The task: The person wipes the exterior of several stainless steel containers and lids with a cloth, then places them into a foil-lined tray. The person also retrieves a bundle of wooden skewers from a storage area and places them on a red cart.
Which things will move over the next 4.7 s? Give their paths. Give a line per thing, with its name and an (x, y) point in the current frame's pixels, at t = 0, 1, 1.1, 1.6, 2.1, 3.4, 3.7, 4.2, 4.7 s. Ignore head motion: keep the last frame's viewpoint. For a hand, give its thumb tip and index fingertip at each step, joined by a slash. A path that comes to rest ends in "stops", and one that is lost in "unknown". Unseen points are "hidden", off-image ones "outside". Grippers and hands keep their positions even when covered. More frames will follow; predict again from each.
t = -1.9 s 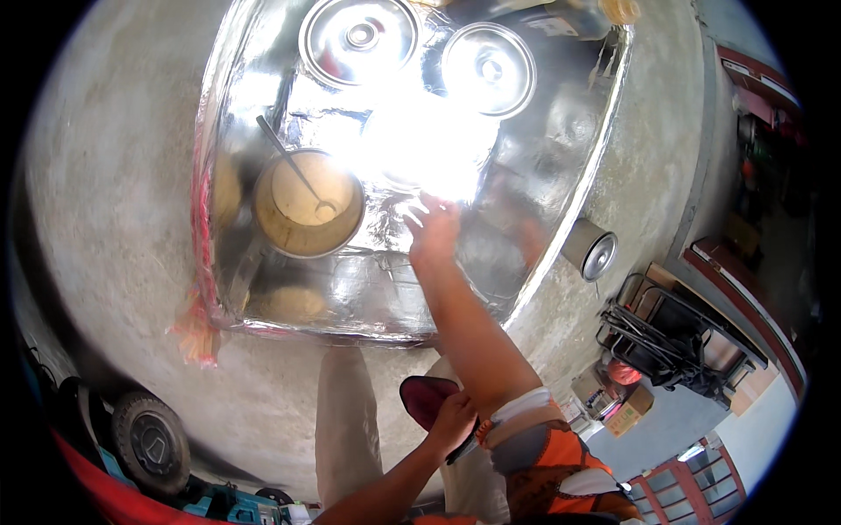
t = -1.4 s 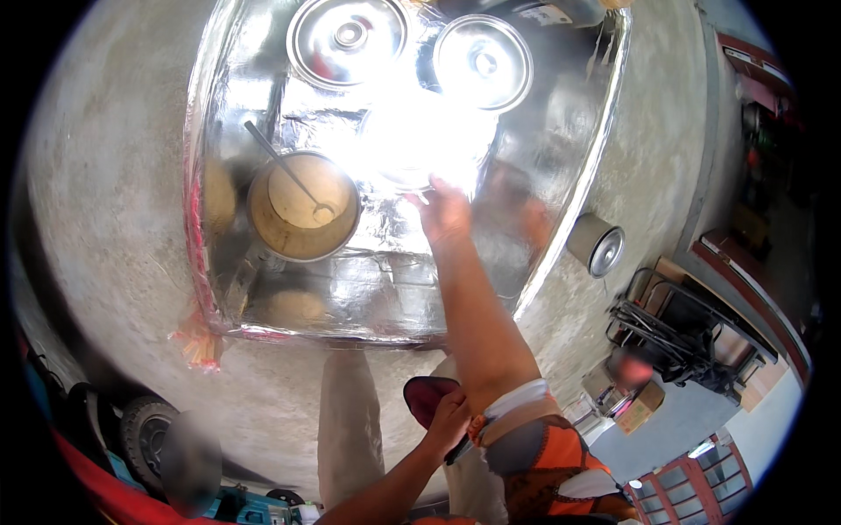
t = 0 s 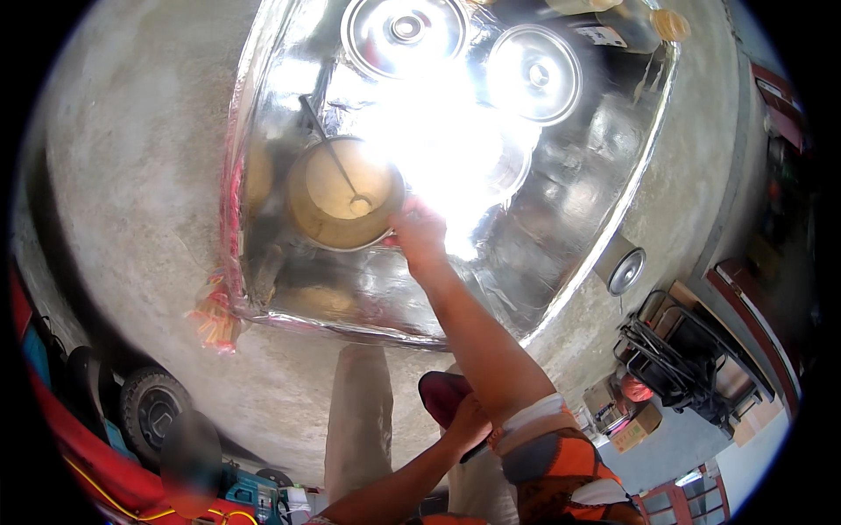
steel pot with yellow paste: (346, 193) (366, 149) stops
round steel lid: (627, 270) (627, 270) (627, 270) (627, 270) (627, 270) (539, 330) (540, 343) (543, 366) (558, 354)
magenta and black cloth: (445, 400) (455, 396) (461, 398) (502, 396) (503, 386) (559, 358) (555, 365) (586, 347) (599, 357)
left hand: (498, 397)/(503, 409) (512, 394)/(513, 390) (511, 388)/(514, 383) (512, 386)/(517, 380) (513, 379)/(514, 370) (566, 360)/(554, 327) (561, 353)/(553, 328) (608, 352)/(615, 336) (628, 360)/(641, 348)
right hand: (388, 216)/(396, 213) (428, 200)/(427, 187) (468, 229)/(458, 214) (601, 299)/(597, 295) (605, 293)/(602, 296) (621, 356)/(638, 340) (614, 378)/(610, 366) (619, 387)/(615, 382) (637, 372)/(626, 367)

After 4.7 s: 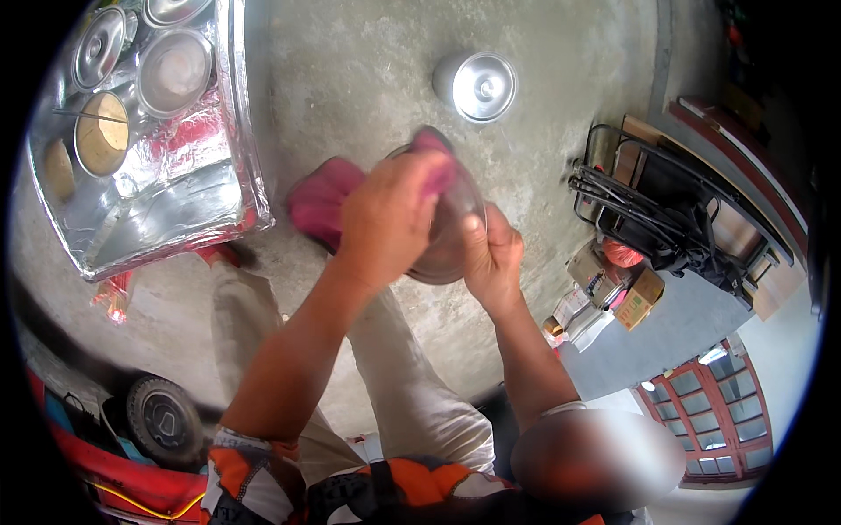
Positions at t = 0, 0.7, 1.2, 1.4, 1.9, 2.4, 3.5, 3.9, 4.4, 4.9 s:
round steel lid: (440, 223) (433, 214) (448, 178) (440, 172) (416, 158) (246, 160) (188, 217) (157, 204) (133, 157) (106, 130)
magenta and black cloth: (339, 202) (326, 189) (336, 164) (295, 189) (282, 296) (130, 295) (133, 286) (175, 309) (213, 318) (211, 314)
left hand: (434, 196)/(445, 169) (420, 173)/(437, 160) (342, 194)/(350, 167) (360, 214)/(368, 185) (275, 291)/(268, 259) (148, 312)/(119, 276) (142, 299)/(127, 265) (212, 356)/(214, 343) (243, 342)/(249, 324) (233, 334)/(239, 314)
right hand: (471, 215)/(459, 211) (482, 190)/(467, 205) (506, 172)/(488, 189) (494, 173)/(480, 190) (317, 195)/(289, 204) (208, 231)/(194, 254) (206, 266)/(202, 285) (194, 251)/(199, 273) (176, 148)/(176, 170) (145, 108)/(163, 118)

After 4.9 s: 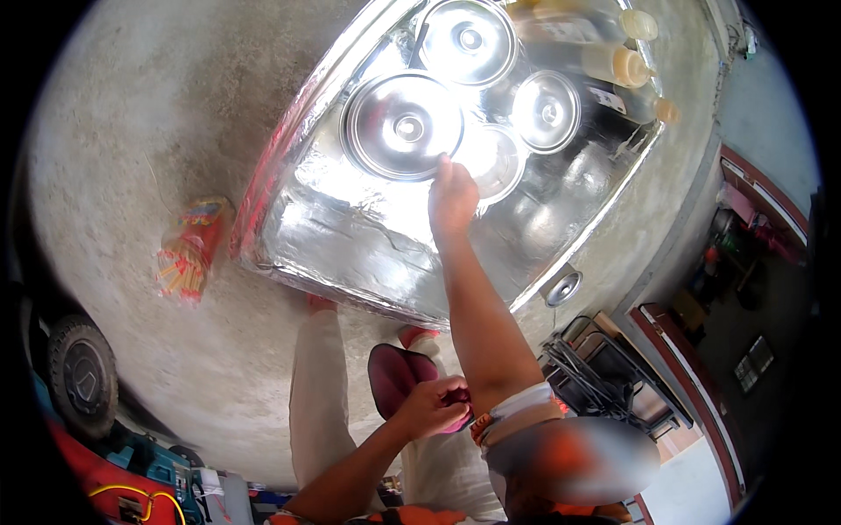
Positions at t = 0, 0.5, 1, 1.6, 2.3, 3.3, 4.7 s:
round steel lid: (564, 289) (564, 289) (564, 289) (564, 289) (561, 286) (580, 315) (555, 339)
magenta and black cloth: (405, 382) (413, 376) (458, 392) (445, 391) (472, 382) (516, 359) (526, 366)
left hand: (465, 408)/(475, 396) (467, 401)/(475, 387) (464, 398)/(463, 380) (443, 386)/(441, 372) (470, 381)/(468, 367) (515, 361)/(513, 343) (537, 349)/(529, 333)
right hand: (446, 159)/(440, 179) (445, 183)/(445, 201) (540, 310)/(539, 306) (553, 296)/(556, 295) (573, 290)/(575, 283) (583, 325)/(578, 323) (550, 339)/(551, 328)

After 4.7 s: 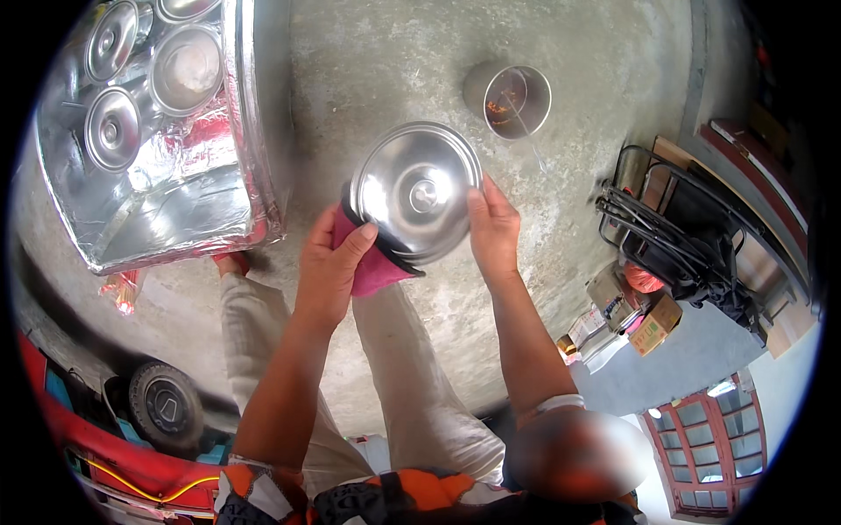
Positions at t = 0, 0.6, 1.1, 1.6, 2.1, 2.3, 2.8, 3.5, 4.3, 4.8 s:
round steel lid: (418, 192) (404, 215) (395, 216) (371, 198) (432, 184) (414, 188) (406, 190) (391, 214) (303, 218) (157, 294)
magenta and black cloth: (373, 262) (386, 270) (372, 221) (336, 252) (350, 240) (364, 216) (345, 170) (333, 229) (331, 307) (210, 317)
left hand: (368, 225)/(365, 202) (447, 278)/(461, 250) (377, 179)/(375, 154) (424, 250)/(434, 244) (355, 262)/(353, 238) (384, 246)/(381, 219) (429, 229)/(446, 198) (417, 234)/(428, 198) (372, 368)/(373, 347) (222, 323)/(235, 307)
right hand: (476, 192)/(481, 172) (495, 219)/(437, 204) (458, 201)/(396, 185) (478, 192)/(408, 193) (490, 179)/(466, 161) (475, 209)/(449, 179) (494, 182)/(429, 174) (492, 203)/(434, 191) (482, 205)/(403, 163) (230, 349)/(194, 294)

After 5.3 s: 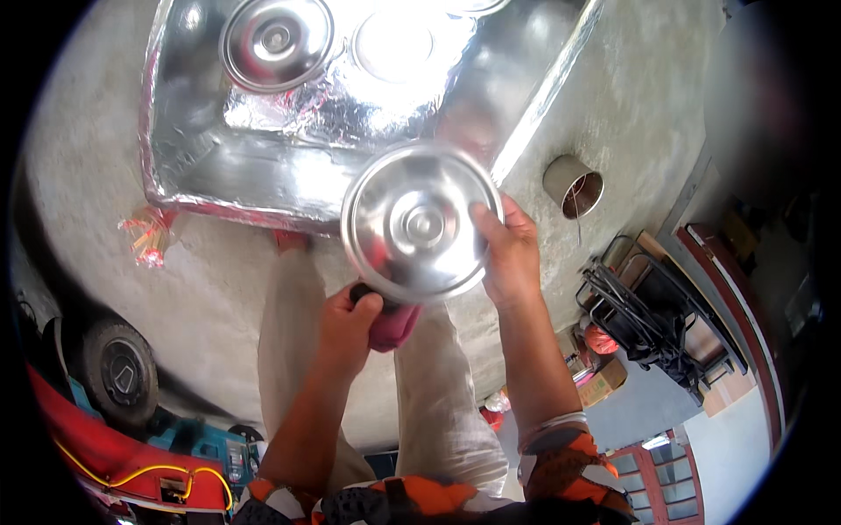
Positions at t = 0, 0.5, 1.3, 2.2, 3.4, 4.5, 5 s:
round steel lid: (422, 223) (418, 48) (429, 57) stops
steel pot with chili oil: (574, 186) (574, 186) (574, 186) (574, 189) (595, 266) (599, 271) (593, 266)
magenta and black cloth: (390, 322) (391, 292) (454, 314) (451, 294) (569, 250) (571, 238) (561, 237)
left hand: (378, 294)/(385, 288) (398, 295)/(403, 297) (439, 292)/(444, 284) (440, 296)/(442, 283) (565, 268)/(572, 249) (570, 273)/(569, 242) (574, 266)/(566, 242)
right hand: (478, 201)/(471, 185) (445, 81)/(448, 74) (468, 319)/(472, 283) (557, 211)/(551, 207) (573, 303)/(576, 284) (580, 313)/(583, 291) (576, 312)/(577, 294)

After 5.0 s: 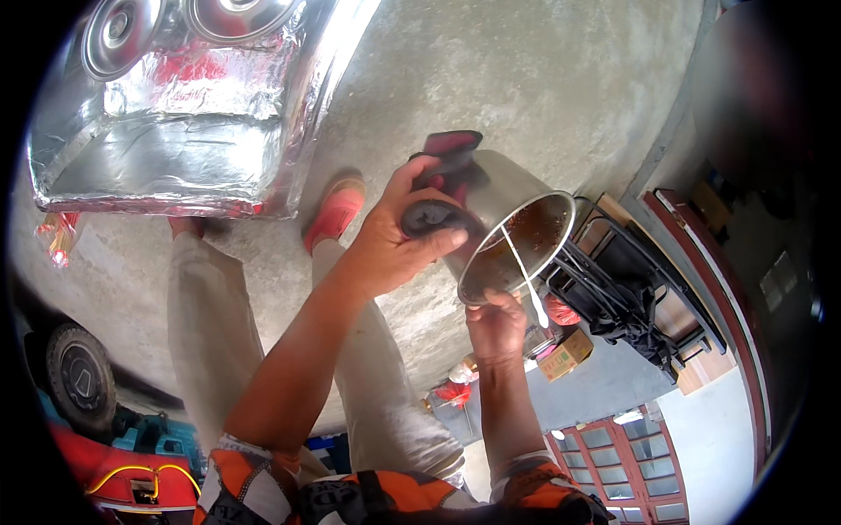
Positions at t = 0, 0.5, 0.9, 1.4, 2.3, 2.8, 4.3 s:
steel pot with chili oil: (506, 228) (505, 225) (503, 221) (495, 219) (481, 263) (436, 273) (441, 285)
magenta and black cloth: (442, 186) (426, 174) (423, 173) (410, 172) (446, 200) (468, 182) (435, 251)
left hand: (464, 229)/(452, 194) (452, 208)/(435, 177) (453, 216)/(429, 173) (440, 213)/(420, 184) (429, 245)/(450, 221) (447, 190)/(445, 185) (431, 258)/(446, 239)
right hand: (490, 292)/(494, 267) (490, 294)/(496, 263) (488, 288)/(494, 263) (482, 289)/(487, 262) (495, 312)/(496, 293) (480, 317)/(478, 305) (480, 285)/(466, 269)

